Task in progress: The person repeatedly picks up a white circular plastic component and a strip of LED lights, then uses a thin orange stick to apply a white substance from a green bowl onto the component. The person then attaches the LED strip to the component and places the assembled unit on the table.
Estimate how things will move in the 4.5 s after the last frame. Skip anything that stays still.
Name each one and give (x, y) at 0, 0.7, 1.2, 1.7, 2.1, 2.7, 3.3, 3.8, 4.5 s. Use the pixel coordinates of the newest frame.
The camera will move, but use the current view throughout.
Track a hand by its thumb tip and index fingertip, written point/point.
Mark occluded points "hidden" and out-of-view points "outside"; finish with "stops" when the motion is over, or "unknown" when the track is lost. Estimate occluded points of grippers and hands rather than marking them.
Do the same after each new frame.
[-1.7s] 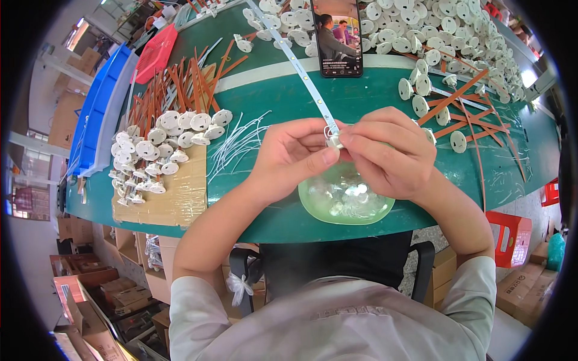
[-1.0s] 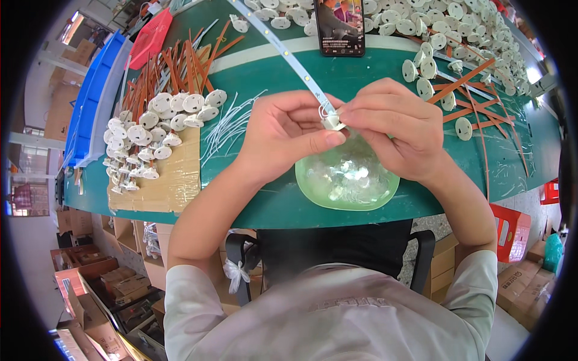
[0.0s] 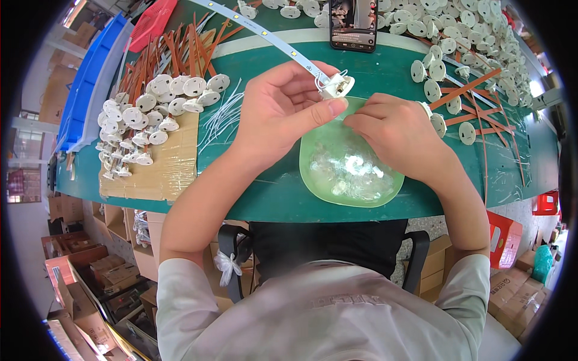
LED strip with round white base: (257, 30) (243, 59) (269, 86) (282, 81) (281, 79) (263, 86) (340, 55) outside outside
left hand: (336, 108)/(334, 71) (328, 107)/(325, 60) (341, 130)/(337, 67) (333, 152)/(340, 83) (336, 152)/(345, 82) (347, 147)/(350, 87) (353, 119)/(347, 99) (334, 112)/(330, 87) (309, 116)/(332, 95)
right hand: (369, 136)/(361, 127) (364, 132)/(358, 128) (359, 118)/(359, 111) (360, 137)/(359, 128) (358, 129)/(370, 119) (359, 129)/(369, 120) (343, 115)/(353, 103) (372, 82)/(364, 69) (353, 117)/(349, 106)

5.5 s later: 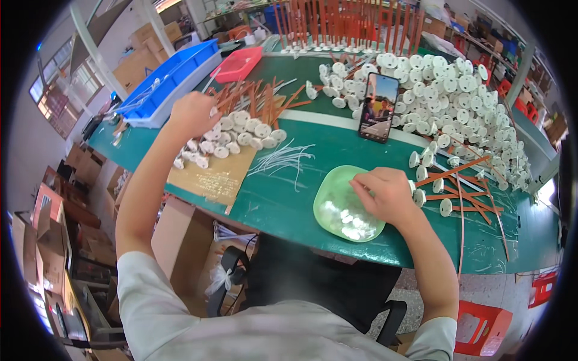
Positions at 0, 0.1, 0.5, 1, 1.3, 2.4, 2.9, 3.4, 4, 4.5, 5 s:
LED strip with round white base: hidden hidden hidden hidden hidden (471, 138) (419, 135) (378, 59) (313, 124) (320, 118) (283, 116)
left hand: (216, 114)/(208, 109) (224, 116)/(215, 110) (328, 142)/(324, 140) (335, 161)/(326, 163) (331, 159)/(322, 161) (328, 162)/(322, 164) (347, 175)/(344, 146) (336, 132)/(349, 121) (332, 180)/(345, 170) (317, 166)/(332, 155) (323, 158)/(325, 138)
right hand: (356, 184)/(359, 183) (353, 187)/(357, 186) (372, 171)/(375, 171) (420, 155)/(428, 147) (416, 156)/(425, 148) (469, 141)/(470, 132) (424, 144)/(419, 126) (372, 142)/(375, 127) (355, 174)/(353, 161) (343, 171)/(342, 160) (340, 210)/(337, 204)

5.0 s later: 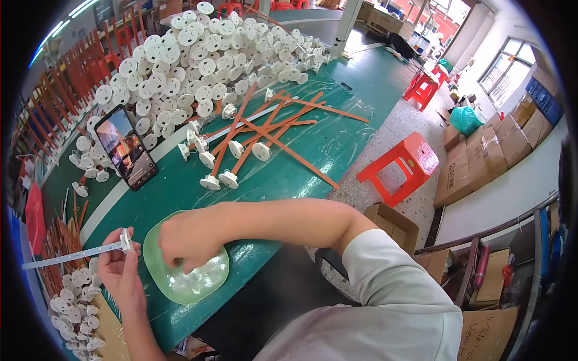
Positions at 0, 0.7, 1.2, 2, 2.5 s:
LED strip with round white base: (77, 255) (82, 248) (89, 250) (83, 269) (100, 284)
left hand: (131, 249)/(117, 228) (138, 248)/(126, 225) (170, 269)/(153, 235) (144, 262)/(121, 230) (150, 266)/(124, 234)
right hand: (189, 267)/(182, 264) (163, 229)/(156, 224) (149, 224)/(147, 216) (153, 231)/(151, 227) (153, 246)/(147, 244)

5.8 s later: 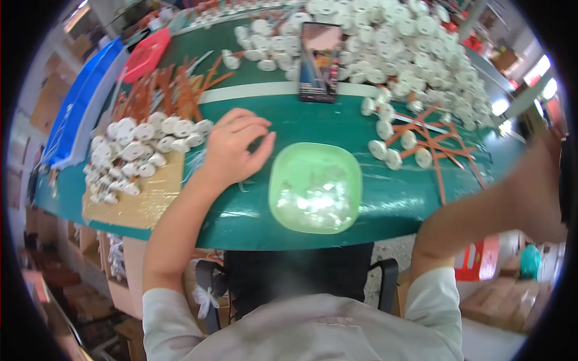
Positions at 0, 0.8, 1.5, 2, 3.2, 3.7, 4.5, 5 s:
LED strip with round white base: (407, 125) (400, 119) (368, 112) (315, 85) (257, 99) (208, 108) (208, 110) (203, 122)
left hand: (271, 134)/(267, 134) (273, 144)/(270, 143) (306, 190)/(312, 152) (290, 156)/(313, 148) (290, 193)/(295, 151) (288, 167)/(282, 132) (294, 177)/(291, 140) (295, 177)/(299, 139)

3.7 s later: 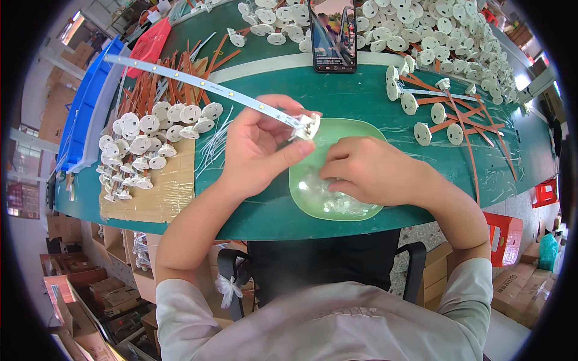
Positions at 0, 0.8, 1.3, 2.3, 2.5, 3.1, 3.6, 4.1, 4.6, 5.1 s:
LED strip with round white base: (212, 88) (212, 90) (208, 103) (194, 115) (193, 117) (212, 138) (222, 140) (225, 134) (207, 84) (119, 85)
left hand: (308, 145)/(298, 106) (315, 156)/(309, 114) (316, 157)/(318, 113) (321, 179)/(330, 135) (319, 177)/(328, 136) (312, 158)/(302, 100) (311, 167)/(308, 112) (312, 170)/(307, 115) (297, 132)/(290, 81) (128, 103)/(112, 115)
right hand: (335, 187)/(329, 176) (341, 173)/(337, 169) (335, 152)/(335, 145) (341, 129)/(338, 122) (342, 133)/(339, 127) (340, 142)/(341, 139) (338, 157)/(338, 148) (332, 156)/(332, 146) (330, 145)/(334, 136) (333, 132)/(341, 129)

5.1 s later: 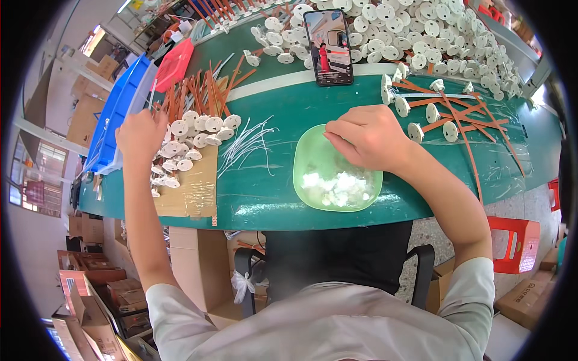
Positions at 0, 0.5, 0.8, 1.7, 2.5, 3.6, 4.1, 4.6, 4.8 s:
LED strip with round white base: (465, 137) hidden hidden (374, 80) (306, 78) (276, 91) (243, 87) (246, 91) (247, 90)
left hand: (161, 113)/(146, 123) (295, 111)/(299, 103) (300, 124)/(304, 109) (314, 140)/(323, 114) (322, 160)/(327, 113) (311, 159)/(322, 127) (306, 136)/(305, 110) stops
right hand: (332, 136)/(338, 133) (399, 81)/(404, 82) (451, 96)/(444, 83) (362, 123)/(350, 114) (339, 155)/(326, 141) (333, 150)/(323, 140) (339, 189)/(331, 179) (335, 181)/(332, 179) (335, 172)/(331, 172)

